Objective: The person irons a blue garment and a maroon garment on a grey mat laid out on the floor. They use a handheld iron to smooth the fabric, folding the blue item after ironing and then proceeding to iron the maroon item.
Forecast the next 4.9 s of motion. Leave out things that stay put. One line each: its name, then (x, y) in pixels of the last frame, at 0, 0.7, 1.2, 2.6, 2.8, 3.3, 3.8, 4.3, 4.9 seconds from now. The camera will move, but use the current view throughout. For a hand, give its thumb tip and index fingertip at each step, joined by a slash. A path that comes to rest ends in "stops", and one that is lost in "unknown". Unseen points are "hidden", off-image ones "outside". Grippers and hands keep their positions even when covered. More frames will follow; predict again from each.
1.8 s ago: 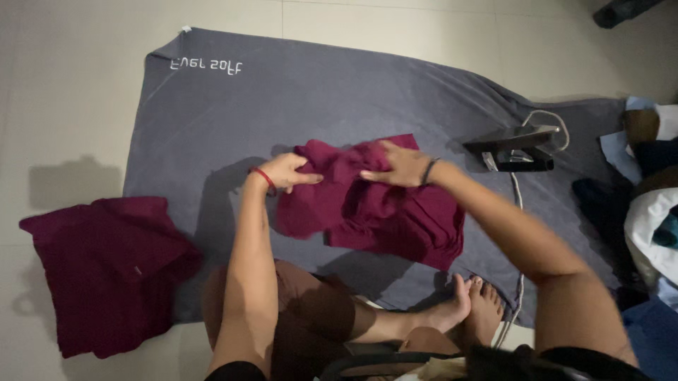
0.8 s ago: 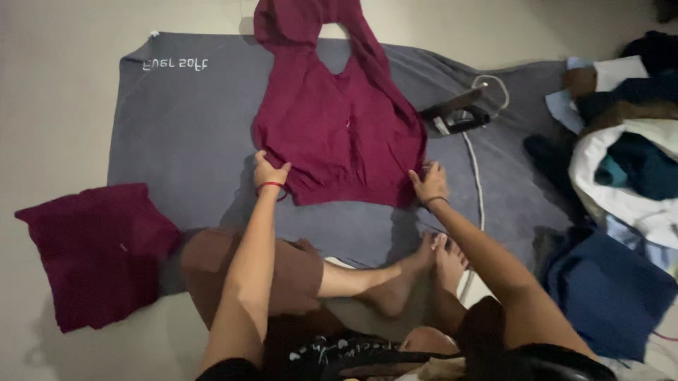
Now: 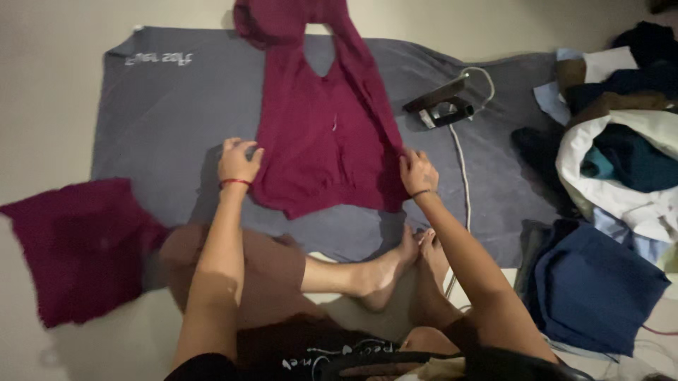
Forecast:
maroon trousers: (326, 122) (325, 117) (297, 116) (339, 98) (333, 87) (298, 99) (305, 115) (299, 128) (308, 131)
left hand: (262, 149)/(254, 141) (264, 134)/(245, 124) (206, 132)/(207, 130) (281, 142)/(291, 134) (262, 118)/(260, 98) (232, 124)/(197, 110) (229, 129)/(209, 134) (202, 161)/(181, 150) (298, 94)/(299, 92)
right hand: (404, 159)/(405, 146) (404, 136)/(407, 123) (344, 175)/(341, 166) (341, 26)/(332, 19) outside (196, 35)/(190, 26) (290, 209)/(283, 187) (289, 245)/(280, 231) (386, 161)/(389, 154)

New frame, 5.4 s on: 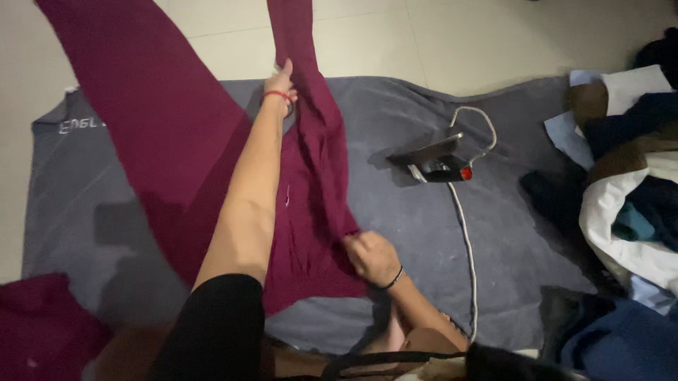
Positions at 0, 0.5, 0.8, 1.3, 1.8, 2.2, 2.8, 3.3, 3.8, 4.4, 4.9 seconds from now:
maroon trousers: (286, 169) (307, 169) (309, 170) (279, 163) (314, 165) (332, 180) (310, 161) (290, 163) (296, 200) (287, 189) (290, 188)
black corded iron: (432, 162) (432, 162) (432, 162) (432, 162) (432, 162) (432, 162) (432, 162) (432, 162) (432, 162) (474, 187) (467, 179)
left hand: (290, 64)/(289, 74) (335, 43)/(342, 36) (313, 45)/(304, 61) unknown
right hand: (351, 250)/(347, 240) (342, 265)/(357, 258) (344, 257)/(356, 255) (349, 251)/(354, 240) (404, 224)/(412, 210) (431, 230)/(436, 215) (421, 239)/(419, 229) (431, 241)/(423, 233) (445, 186)/(474, 181) (487, 191)/(491, 183) (479, 190)/(482, 185)

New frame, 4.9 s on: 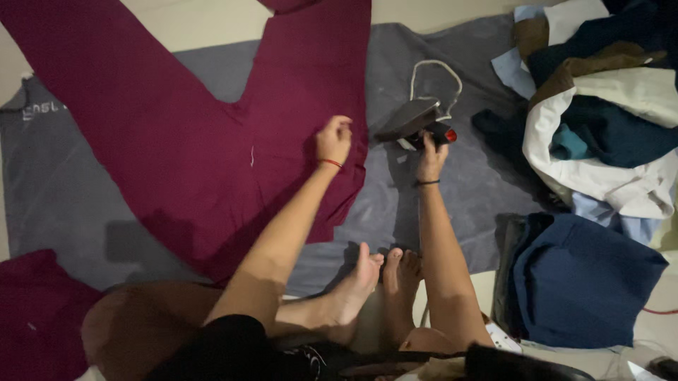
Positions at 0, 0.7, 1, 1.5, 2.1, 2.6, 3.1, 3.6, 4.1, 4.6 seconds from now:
maroon trousers: (244, 143) (233, 144) (233, 144) (233, 144) (235, 137) (228, 136) (228, 138) (228, 138) (228, 138) (234, 139)
black corded iron: (417, 125) (367, 131) (319, 143) (319, 164) (317, 181) (323, 138) (315, 157) (327, 143) (317, 179) (309, 146)
left hand: (347, 127)/(349, 121) (311, 254)/(313, 241) (302, 259)/(309, 236) (292, 254)/(297, 236) (268, 210)/(267, 208) (238, 185)/(239, 183) (303, 238)/(308, 221) (314, 243)/(318, 231) (257, 224)/(260, 211) (256, 227)/(260, 219)
right hand: (428, 135)/(432, 129) (361, 118)/(376, 121) (318, 117)/(330, 126) (318, 134)/(327, 138) (317, 153)/(325, 158) (323, 108)/(331, 111) (313, 130)/(321, 134) (330, 113)/(339, 117) (314, 155)/(324, 157) (308, 118)/(315, 120)

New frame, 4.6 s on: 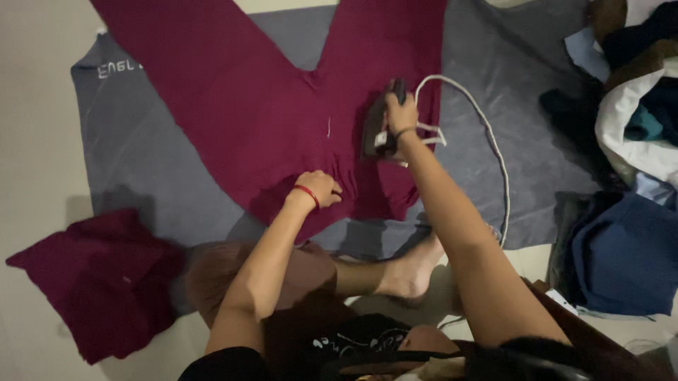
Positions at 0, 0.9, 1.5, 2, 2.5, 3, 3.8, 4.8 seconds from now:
black corded iron: (385, 123) (354, 122) (348, 135) (348, 135) (347, 117) (345, 141) (345, 90) (346, 49)
left hand: (338, 199)/(339, 191) (328, 173)/(314, 165) (317, 178)/(307, 166) (320, 174)/(310, 166) (316, 168)/(304, 165) (305, 141)/(305, 130) (309, 154)/(303, 133) (318, 149)/(316, 133)
right hand: (389, 94)/(394, 97) (354, 94)/(360, 98) (344, 110)/(353, 111) (344, 112)/(351, 114) (339, 86)/(347, 88) (336, 117)/(343, 119) (337, 62)/(344, 64) (336, 18)/(347, 20)

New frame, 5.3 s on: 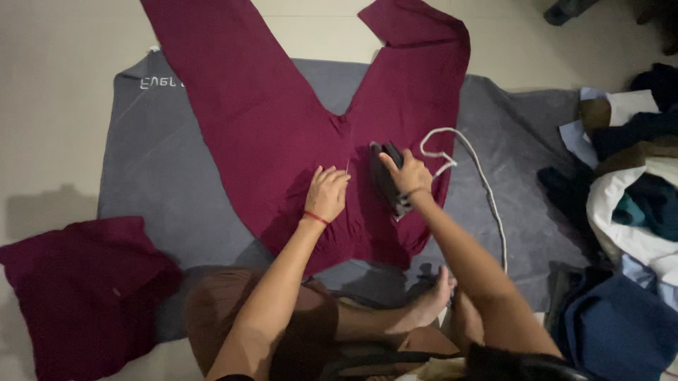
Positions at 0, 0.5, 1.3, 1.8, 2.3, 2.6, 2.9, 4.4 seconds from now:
black corded iron: (391, 180) (388, 119) (407, 150) (406, 174) (433, 97) (439, 119) (427, 164) (394, 188)
left hand: (344, 184)/(347, 176) (359, 206)/(356, 182) (358, 192)/(362, 184) (355, 187)/(358, 175) (358, 180)/(364, 174) (356, 184)/(365, 171) (348, 177)/(359, 158) (347, 164)/(347, 137)
right hand: (382, 157)/(403, 156) (378, 89)/(395, 94) (397, 122)/(412, 127) (396, 155)/(413, 156) (430, 58)/(447, 66) (442, 79)/(444, 101) (437, 126)/(433, 148) (413, 158)/(401, 172)

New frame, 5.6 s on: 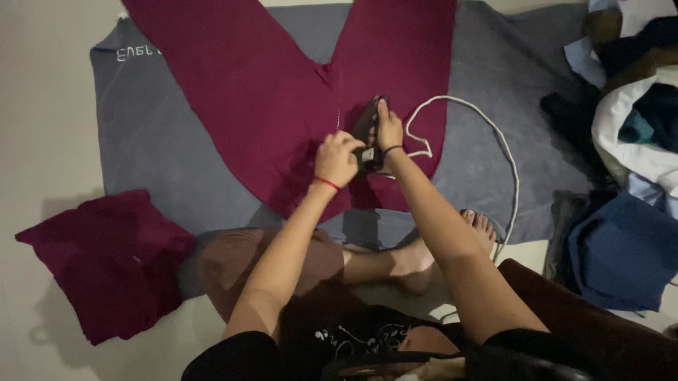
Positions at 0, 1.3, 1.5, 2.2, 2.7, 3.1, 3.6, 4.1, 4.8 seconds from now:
black corded iron: (372, 137) (357, 91) (362, 126) (353, 101) (354, 101) (375, 78) (364, 88) (359, 86) (359, 102)
left hand: (349, 154)/(360, 145) (318, 115)/(319, 107) (317, 113)/(317, 105) (314, 119)/(315, 112) (304, 180)/(297, 177) (375, 315)/(375, 316) (357, 332)/(348, 312) (312, 106)/(309, 81) (332, 141)/(326, 112)
right hand: (384, 101)/(376, 118) (362, 41)/(357, 67) (356, 87)/(357, 110) (338, 72)/(356, 71) (344, 75)/(362, 56) (364, 43)/(383, 35) (354, 54)/(375, 46) (351, 52)/(366, 51) (356, 66)/(371, 69)

